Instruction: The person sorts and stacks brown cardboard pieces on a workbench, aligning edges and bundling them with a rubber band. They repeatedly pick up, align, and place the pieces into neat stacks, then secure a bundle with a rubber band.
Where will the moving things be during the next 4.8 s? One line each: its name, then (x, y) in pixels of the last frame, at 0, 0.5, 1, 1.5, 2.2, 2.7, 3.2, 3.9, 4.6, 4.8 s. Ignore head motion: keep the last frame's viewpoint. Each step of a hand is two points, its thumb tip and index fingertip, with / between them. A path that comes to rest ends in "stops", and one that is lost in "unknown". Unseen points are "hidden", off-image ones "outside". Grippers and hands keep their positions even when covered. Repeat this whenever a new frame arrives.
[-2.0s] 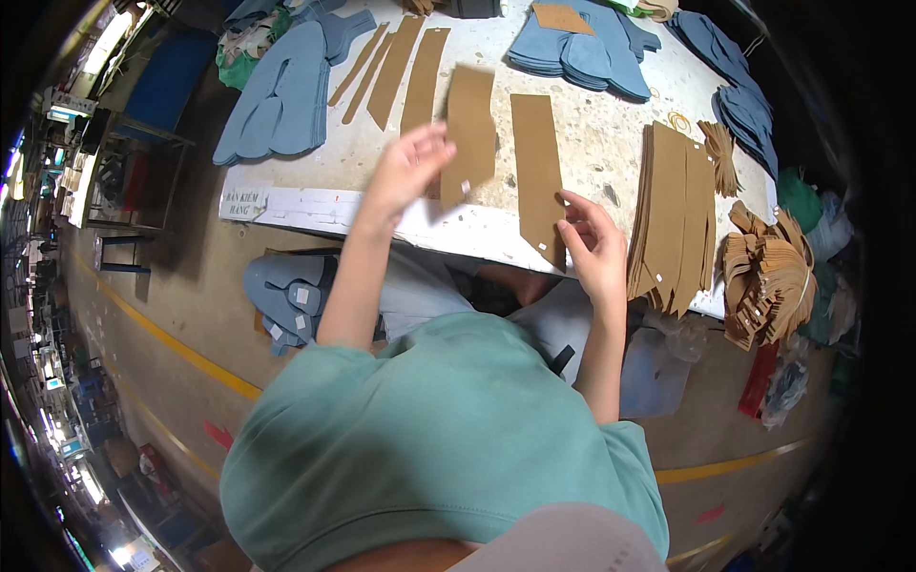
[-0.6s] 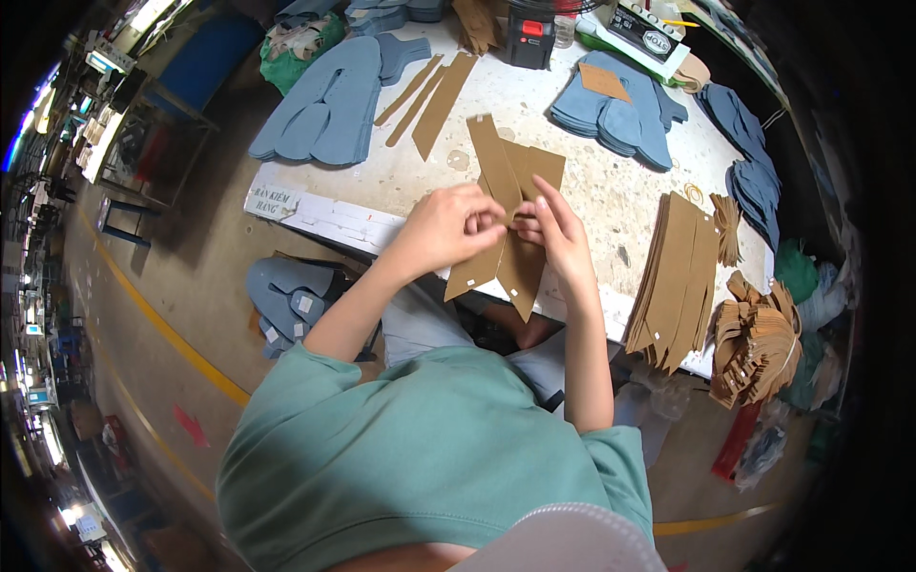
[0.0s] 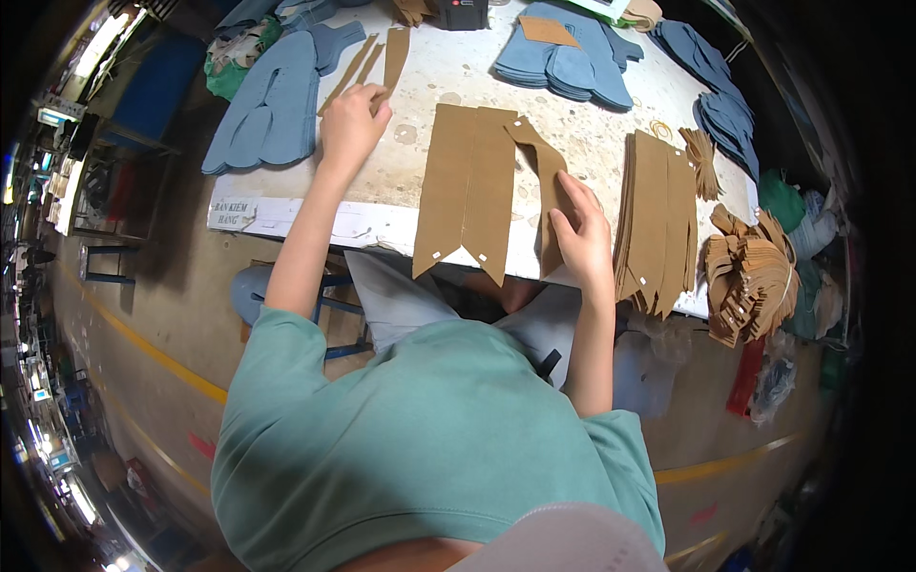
medium brown pointed piece: (551, 183) (618, 235) (566, 180) (565, 189) stops
medium brown pointed piece: (395, 61) (516, 152) (533, 194) (539, 188) stops
thin brown strip: (353, 66) (353, 66) (353, 66) (352, 67) (433, 167) (474, 211) (466, 208) (481, 212) (487, 216) (491, 217)
thin brown strip: (369, 66) (369, 66) (369, 66) (369, 66) (369, 66) (369, 66) (374, 86) (510, 200) (503, 210) (504, 214)
left hand: (388, 104)/(384, 92) (544, 222)/(548, 209) (522, 201)/(517, 156) (343, 77)/(335, 73) (440, 151)/(445, 147) (421, 183)/(418, 183) (354, 124)/(345, 118) (415, 178)/(420, 173) (416, 189)/(417, 181) (449, 164)/(455, 160)
right hand: (555, 212)/(560, 173) (632, 236)/(628, 188) (576, 228)/(579, 195) (553, 261)/(561, 220) (520, 219)/(522, 183) (537, 222)/(536, 210) (506, 237)/(500, 219) (539, 212)/(531, 205) (557, 225)/(560, 218) (559, 228)/(560, 219)

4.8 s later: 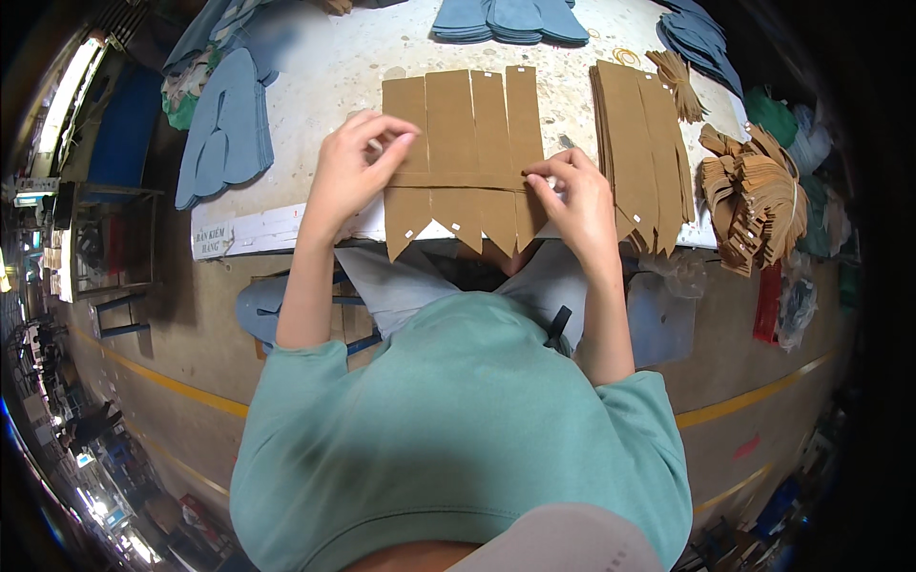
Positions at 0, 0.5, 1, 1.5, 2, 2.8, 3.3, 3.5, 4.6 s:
medium brown pointed piece: (525, 143) (525, 143) (525, 143) (525, 143) (525, 143) (539, 158) (500, 155) (501, 158) (674, 159)
medium brown pointed piece: (492, 153) (492, 153) (492, 153) (492, 153) (492, 153) (492, 153) (492, 153) (492, 153) (690, 170)
thin brown strip: (458, 183) (591, 152) (725, 140) (680, 151) hidden hidden hidden hidden hidden
thin brown strip: (458, 177) (595, 147) (720, 137) (681, 148) hidden hidden hidden hidden hidden
left hand: (403, 139)/(410, 133) (537, 168)/(545, 155) (699, 75)/(686, 70) (656, 85)/(649, 77) outside (507, 77)/(503, 67) (475, 74)/(479, 63) (477, 75)/(480, 60) (630, 62)/(625, 49)
right hand: (536, 179)/(536, 169) (563, 156)/(582, 126) (717, 184)/(711, 163) (690, 192)/(693, 185) (671, 200)/(689, 202) (542, 240)/(532, 228) (499, 257)/(487, 235) (509, 264)/(504, 234) (667, 253)/(663, 231)

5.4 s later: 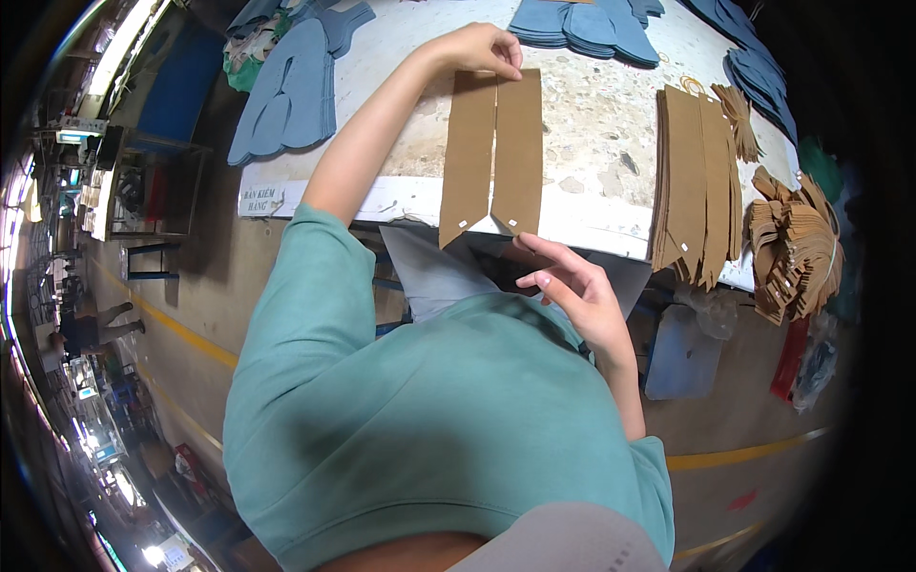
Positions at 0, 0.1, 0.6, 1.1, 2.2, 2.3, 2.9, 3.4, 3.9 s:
wide brown pointed piece: (468, 154) (468, 154) (468, 154) (443, 235) hidden hidden hidden hidden hidden
wide brown pointed piece: (518, 150) (503, 138) (467, 152) (467, 155) (682, 180) stops
left hand: (514, 77)/(507, 70) (500, 58)/(496, 54) (472, 72)/(471, 67) (473, 83)/(472, 70) (659, 90)/(653, 72) (647, 98)/(640, 80) (476, 160)/(474, 154) (470, 162)/(466, 160) (480, 177)/(477, 174)
right hand: (536, 278)/(525, 235) (524, 277)/(511, 231) (484, 279)/(469, 238) (473, 272)/(459, 232) (716, 293)/(708, 268) (733, 286)/(727, 261) (754, 187)/(760, 177) (718, 114)/(720, 135) (716, 118)/(725, 153)

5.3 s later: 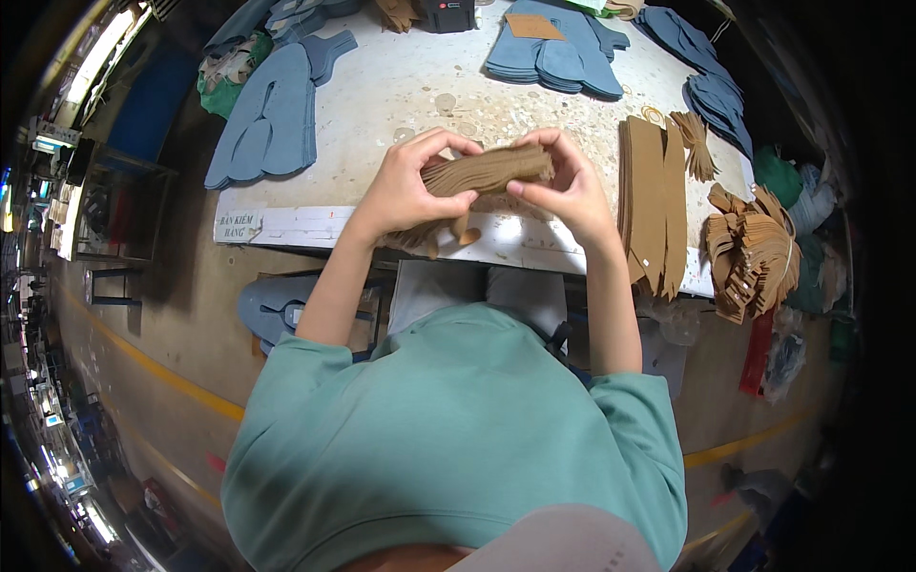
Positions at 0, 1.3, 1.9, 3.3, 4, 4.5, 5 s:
bundle of thin brown strips: (479, 173) (456, 195) (453, 174) (453, 135) (474, 130) (447, 132) (448, 175)
left hand: (468, 198)/(476, 155) (508, 219)/(504, 179) (490, 181)/(486, 142) (452, 124)/(442, 92) (478, 132)/(463, 88) (459, 154)/(465, 101) (494, 194)/(493, 157)
right hand: (510, 187)/(519, 145) (525, 214)/(541, 178) (545, 176)/(547, 144) (476, 138)/(484, 124) (501, 123)/(502, 119) (521, 127)/(529, 101) (498, 197)/(516, 150)

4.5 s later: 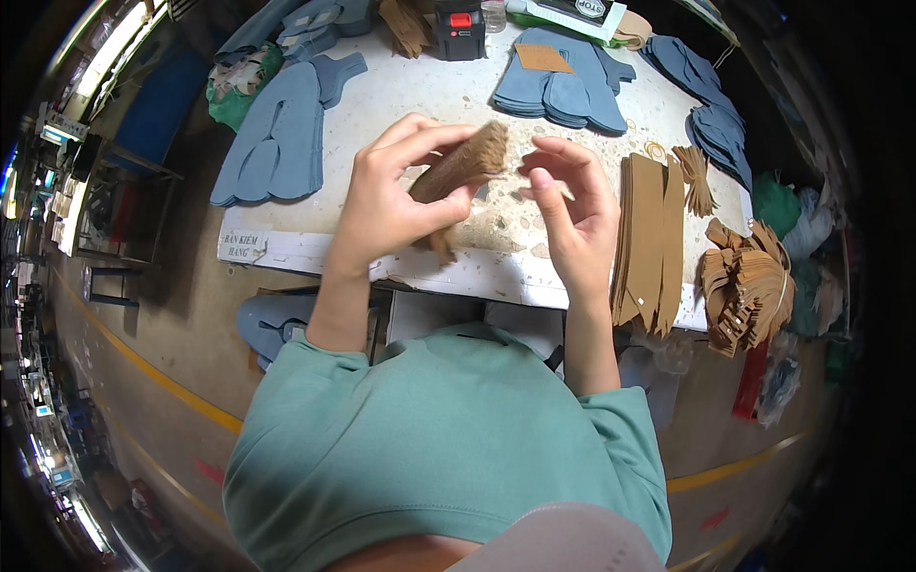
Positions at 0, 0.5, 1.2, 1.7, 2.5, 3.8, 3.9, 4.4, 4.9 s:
bundle of thin brown strips: (455, 174) (457, 207) (502, 198) (505, 195) (528, 228) (538, 218) (530, 225) (446, 169) (456, 158)
yellow rubber band: hidden hidden (632, 137) (626, 94) (590, 206) (585, 237) (583, 219) (430, 142) hidden
left hand: (465, 195)/(473, 142) (496, 229)/(497, 191) (418, 213)/(484, 171) (456, 202)/(496, 165) (444, 217)/(504, 188) (506, 252)/(535, 202) (519, 255)/(537, 207) (437, 167)/(429, 130) (569, 197)/(583, 172)
right hand: (527, 172)/(536, 145) (500, 232)/(520, 185) (632, 131)/(634, 126) (629, 97)/(629, 95) (594, 211)/(605, 177) (568, 288)/(545, 167) (534, 293)/(550, 175) (640, 214)/(655, 180) (626, 268)/(641, 252)

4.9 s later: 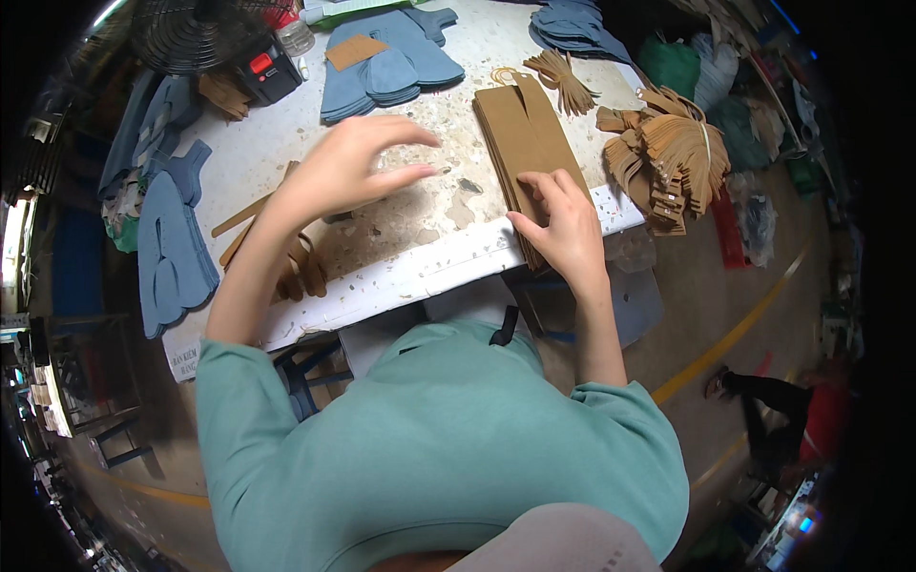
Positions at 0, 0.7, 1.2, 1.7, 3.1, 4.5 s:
wide brown pointed piece: (515, 154) (515, 166) (516, 174) stops
medium brown pointed piece: (554, 143) (554, 143) (572, 169) (580, 129) (559, 151) (556, 156)
left hand: (420, 174)/(424, 142) (494, 103)/(493, 89) (545, 153)/(554, 136) (536, 74)/(537, 65) (537, 107)/(522, 78) (540, 113)/(507, 94)
right hand: (522, 207)/(530, 183) (549, 210)/(550, 196) (570, 207)/(580, 190) (616, 189)/(617, 169) (571, 193)/(588, 195) (567, 200)/(581, 217)

